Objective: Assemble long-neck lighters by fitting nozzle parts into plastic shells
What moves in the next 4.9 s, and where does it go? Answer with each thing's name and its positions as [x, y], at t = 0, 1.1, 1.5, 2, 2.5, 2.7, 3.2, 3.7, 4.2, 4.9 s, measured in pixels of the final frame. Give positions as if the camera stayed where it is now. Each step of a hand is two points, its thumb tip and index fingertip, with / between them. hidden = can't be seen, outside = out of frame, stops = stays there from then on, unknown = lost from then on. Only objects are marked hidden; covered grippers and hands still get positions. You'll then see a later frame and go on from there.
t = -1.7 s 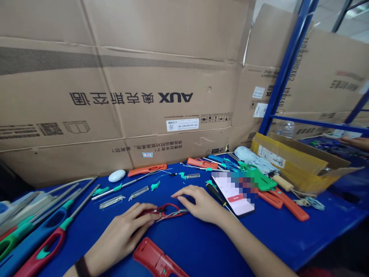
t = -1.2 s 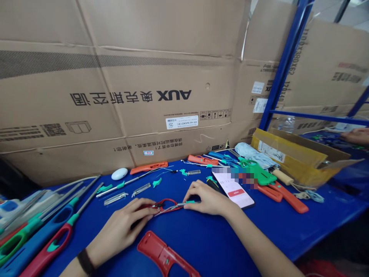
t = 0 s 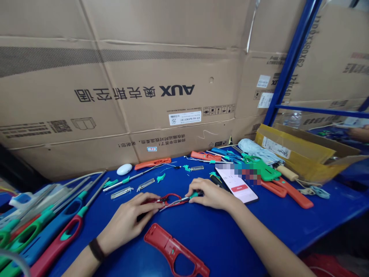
red lighter shell base half: [165, 202] [166, 202] [165, 201] [166, 202] [166, 201] [167, 202] [166, 203] [159, 205] stops
metal nozzle tube with green collar: [193, 196] [183, 201] [183, 199] [183, 200] [182, 201] [184, 201] [212, 194] stops
green plastic trigger: [161, 178] [161, 178] [161, 178] [161, 178] [161, 178] [161, 178] [161, 178] [161, 178] [160, 180] [157, 197]
left hand: [155, 211]/[166, 206] [154, 211]/[167, 206] [156, 210]/[168, 205] [155, 210]/[169, 205] [155, 211]/[168, 204] [155, 210]/[169, 206] [155, 212]/[166, 207] [141, 190]/[141, 195] [163, 182]/[160, 179] [160, 200]/[161, 195]
right hand: [191, 202]/[189, 199] [189, 203]/[184, 205] [190, 202]/[183, 202] [190, 200]/[182, 201] [192, 203]/[182, 203] [192, 201]/[184, 205] [177, 179]/[168, 183] [174, 180]/[170, 186] [176, 179]/[170, 186] [165, 200]/[163, 201]

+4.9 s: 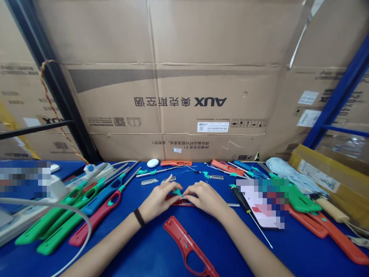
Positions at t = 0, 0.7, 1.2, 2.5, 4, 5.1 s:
metal nozzle tube with green collar: [231, 205] [201, 206] hidden hidden [233, 201] [234, 202]
green plastic trigger: [178, 192] [189, 198] [191, 201] stops
left hand: [180, 195]/[182, 192] [182, 207]/[184, 198] [180, 206]/[184, 199] [182, 207]/[184, 204] [182, 207]/[188, 200] [182, 207]/[189, 200]
right hand: [185, 197]/[183, 197] [197, 198]/[196, 201] [199, 200]/[197, 203] [198, 203]/[198, 208] stops

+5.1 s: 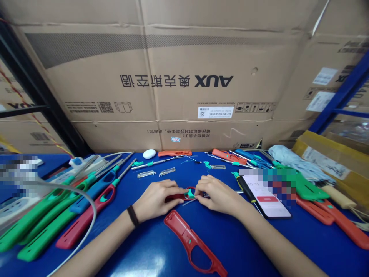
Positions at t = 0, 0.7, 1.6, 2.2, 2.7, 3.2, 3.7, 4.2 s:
right hand: [198, 195]/[198, 201] [199, 194]/[198, 199] [199, 194]/[198, 200] [196, 195]/[189, 197] [200, 194]/[192, 197] [200, 193]/[192, 196] [199, 194]/[194, 198] [198, 195]/[194, 201]

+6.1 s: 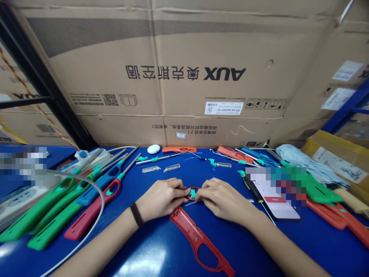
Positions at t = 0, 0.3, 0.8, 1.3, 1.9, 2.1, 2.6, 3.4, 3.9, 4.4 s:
metal nozzle tube with green collar: [249, 201] [246, 198] [244, 193] [241, 195] [243, 194] [244, 194] stops
clear plastic fuel tank: [172, 168] [172, 168] [172, 168] [172, 168] [163, 166] [169, 168] [184, 182] stops
left hand: [188, 199]/[192, 196] [188, 199]/[192, 193] [187, 195]/[194, 191] [168, 168]/[168, 163] [171, 165]/[170, 163] [173, 167]/[176, 166] [186, 186]/[192, 184] [188, 188]/[192, 186] stops
right hand: [203, 197]/[197, 201] [203, 195]/[193, 195] [199, 202]/[196, 196] [194, 200]/[194, 200] [200, 192]/[197, 193] [199, 190]/[194, 187] stops

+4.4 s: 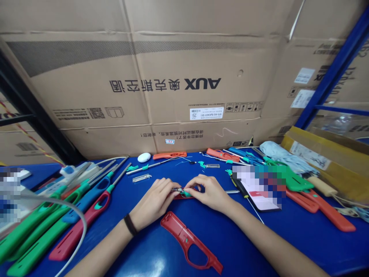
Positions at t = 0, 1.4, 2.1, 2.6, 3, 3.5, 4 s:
left hand: [177, 193]/[181, 191] [174, 197]/[182, 194] [174, 192]/[178, 191] [175, 193]/[176, 192] [173, 191]/[175, 190] [167, 189]/[172, 185] [168, 189]/[173, 187]
right hand: [186, 190]/[185, 191] [187, 190]/[183, 188] [184, 196]/[178, 194] [183, 200]/[178, 200] [184, 196]/[178, 194] [185, 200]/[175, 199] [187, 198]/[176, 198]

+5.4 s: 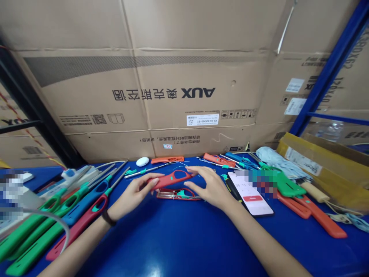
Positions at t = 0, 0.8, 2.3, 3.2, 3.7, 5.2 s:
red lighter shell cover half: [172, 179] [172, 184] [173, 187] [174, 188] [174, 188] [176, 191]
metal nozzle tube with green collar: hidden [229, 201] [228, 201] [231, 201] [231, 201] [237, 202]
left hand: [159, 182]/[165, 178] [162, 183]/[167, 180] [164, 185]/[171, 182] [164, 186]/[170, 183] [164, 186]/[171, 182] [167, 196]/[169, 188]
right hand: [188, 184]/[186, 170] [185, 201]/[185, 197] [187, 201]/[182, 201] [192, 197]/[190, 198] [191, 201]/[190, 203] [189, 198]/[189, 195]

